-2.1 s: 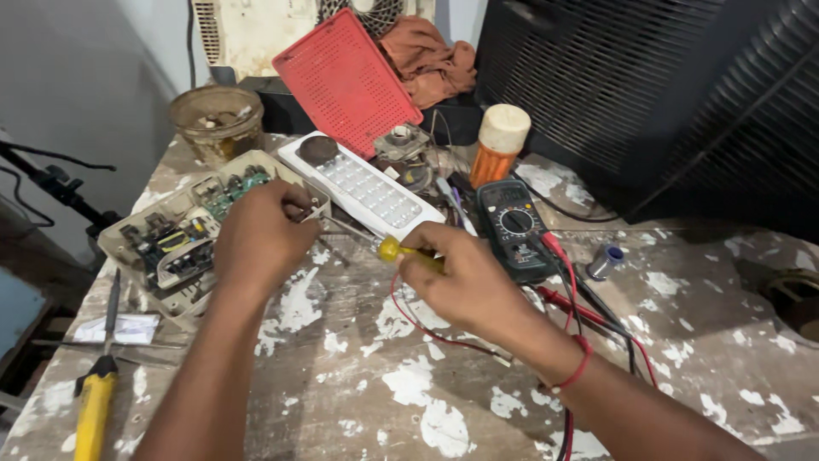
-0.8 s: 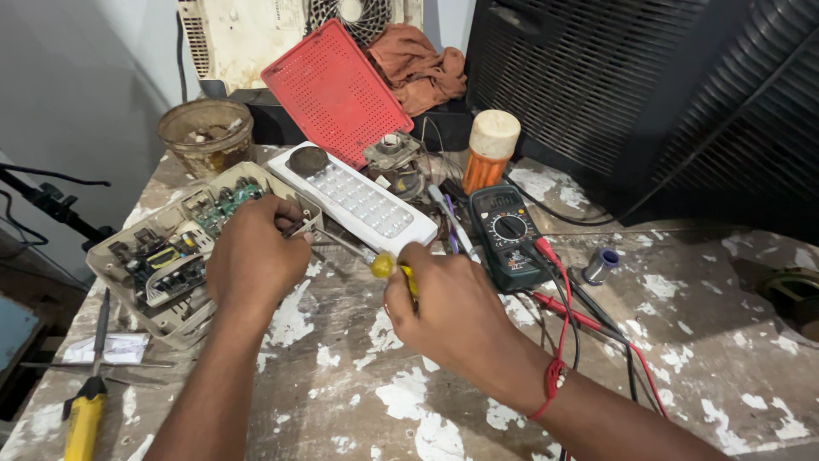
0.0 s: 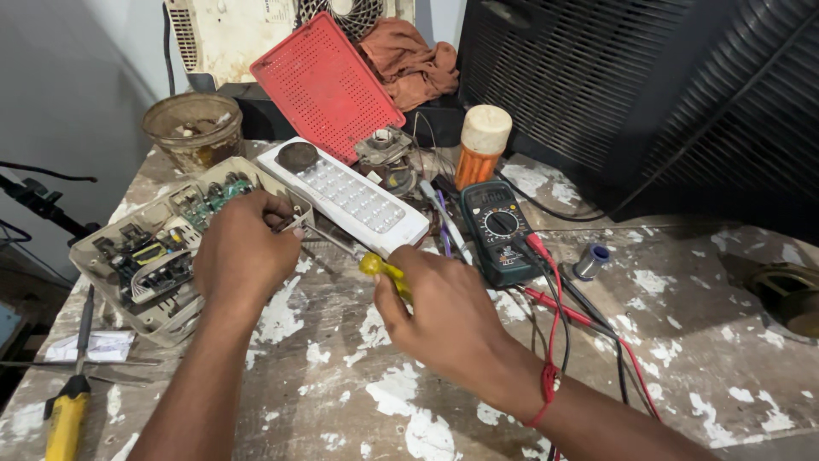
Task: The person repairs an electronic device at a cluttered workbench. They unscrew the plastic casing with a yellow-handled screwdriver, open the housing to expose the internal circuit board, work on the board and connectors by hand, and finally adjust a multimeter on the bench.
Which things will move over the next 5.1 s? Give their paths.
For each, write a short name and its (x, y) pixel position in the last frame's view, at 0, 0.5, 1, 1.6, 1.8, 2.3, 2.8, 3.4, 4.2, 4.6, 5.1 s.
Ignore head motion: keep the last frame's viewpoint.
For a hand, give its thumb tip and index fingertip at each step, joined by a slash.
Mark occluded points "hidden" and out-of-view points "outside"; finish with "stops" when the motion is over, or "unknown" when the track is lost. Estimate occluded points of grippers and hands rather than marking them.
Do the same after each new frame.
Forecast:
yellow-handled screwdriver: (370, 264) (370, 259) (375, 258) (370, 257) (369, 259) (371, 267) (378, 252) (371, 261) (371, 263) (371, 260) (380, 248)
left hand: (298, 235)/(285, 216) (298, 234)/(283, 216) (299, 233)/(280, 198) (298, 227)/(293, 209) stops
right hand: (382, 281)/(399, 281) (385, 289)/(391, 259) (398, 278)/(407, 270) (388, 282)/(400, 261) (386, 289)/(400, 270) (384, 278)/(400, 288) (404, 280)/(396, 251) (383, 286)/(389, 254) (383, 281)/(395, 266) (382, 274)/(400, 243) (400, 268)/(420, 215)

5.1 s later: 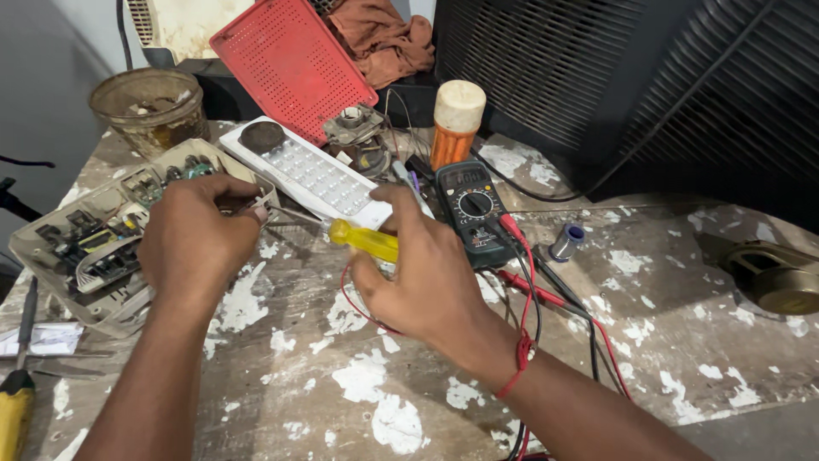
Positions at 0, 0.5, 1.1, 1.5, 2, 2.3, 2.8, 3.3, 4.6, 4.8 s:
yellow-handled screwdriver: (339, 232) (336, 231) (332, 238) (337, 232) (330, 231) (336, 229) (336, 234) (336, 231) (330, 245) (332, 250)
right hand: (361, 253)/(382, 197) (358, 264)/(359, 232) (347, 258)/(358, 231) (364, 230)/(373, 198) (349, 243)/(368, 205) (373, 236)/(382, 209) (378, 244)/(383, 212) (371, 227)/(386, 199) (343, 274)/(356, 234) (355, 270)/(370, 243)

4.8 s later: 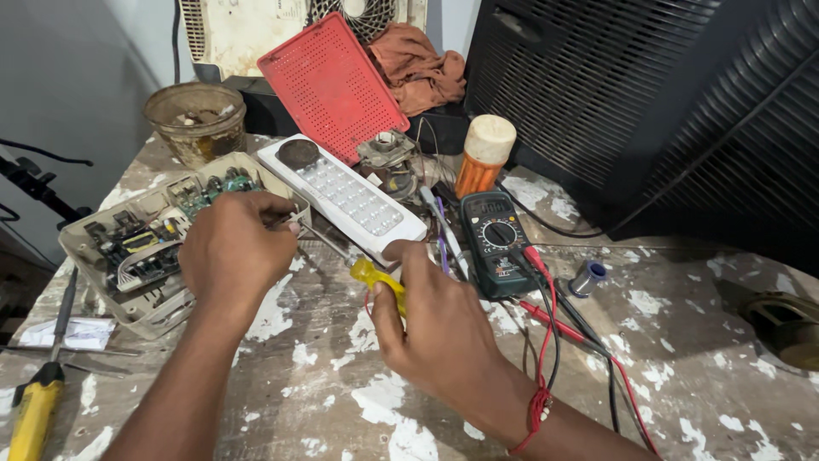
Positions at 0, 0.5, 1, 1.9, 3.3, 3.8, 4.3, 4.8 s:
yellow-handled screwdriver: (362, 269) (367, 268) (362, 281) (378, 262) (367, 275) (362, 274) (367, 285) (373, 269)
right hand: (383, 291)/(399, 265) (373, 287)/(402, 232) (375, 294)/(397, 282) (393, 279)/(410, 272) (378, 305)/(389, 275) (376, 310)/(375, 271) (395, 297)/(389, 288) (400, 290)/(396, 273)

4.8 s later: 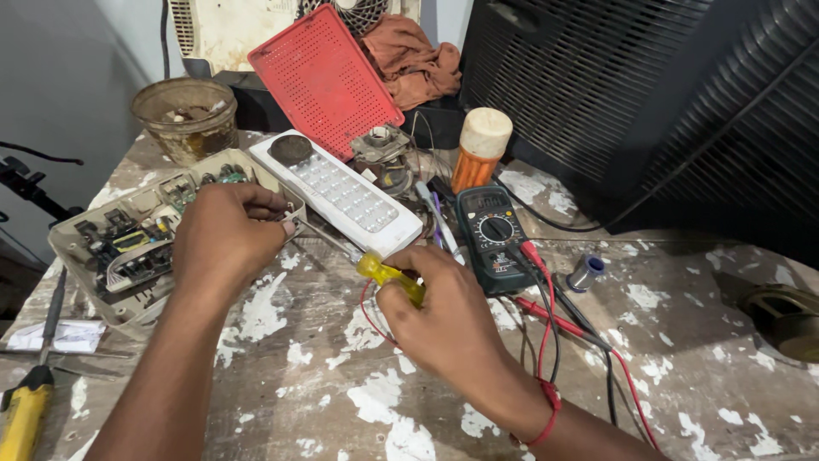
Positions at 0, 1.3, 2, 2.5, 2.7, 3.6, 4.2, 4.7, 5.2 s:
right hand: (396, 286)/(392, 270) (385, 297)/(378, 264) (391, 293)/(387, 257) (385, 291)/(383, 255) (394, 282)/(399, 282) (383, 276)/(410, 230) (401, 264)/(421, 230) (393, 280)/(422, 236) (392, 280)/(421, 236)

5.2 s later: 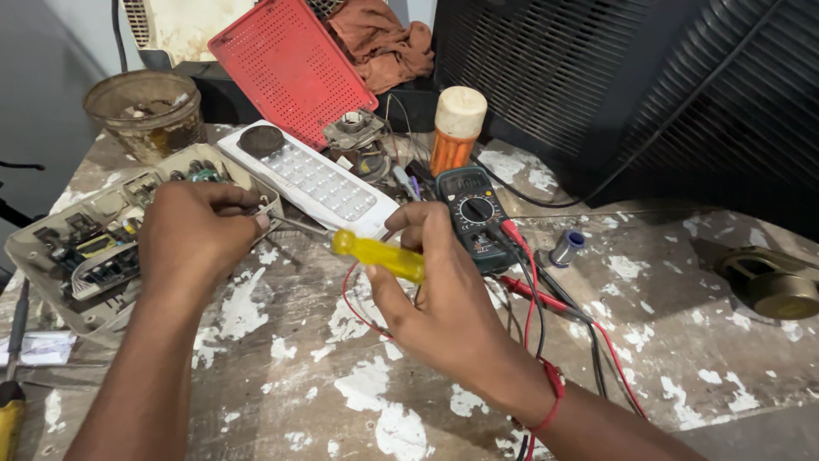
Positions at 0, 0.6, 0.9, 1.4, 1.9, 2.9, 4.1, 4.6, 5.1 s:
yellow-handled screwdriver: (343, 242) (334, 265) (335, 271) (334, 272) (340, 265) (339, 265) (338, 263) (338, 266) (332, 271)
left hand: (265, 221)/(250, 203) (262, 237)/(251, 215) stops
right hand: (369, 265)/(396, 219) (354, 304)/(366, 245) (372, 308)/(378, 263) (365, 309)/(375, 257) (374, 288)/(385, 247) (378, 293)/(386, 247) (361, 296)/(383, 240) (361, 304)/(378, 251) (346, 310)/(371, 257)

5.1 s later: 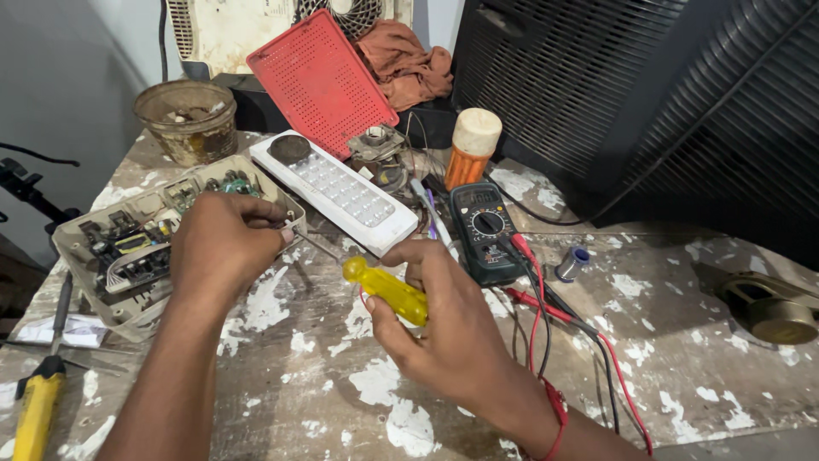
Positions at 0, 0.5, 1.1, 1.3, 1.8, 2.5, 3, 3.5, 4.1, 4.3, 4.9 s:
yellow-handled screwdriver: (356, 269) (359, 266) (362, 261) (368, 258) (318, 333) stops
right hand: (372, 301)/(395, 255) (377, 293)/(403, 247) (389, 282)/(414, 236) (411, 269)/(422, 245) (358, 314)/(377, 262) (296, 236)/(298, 247) (298, 248)/(309, 232) (299, 243)/(293, 234) (298, 230)/(303, 232) (299, 247)/(301, 241) (294, 241)/(298, 240)

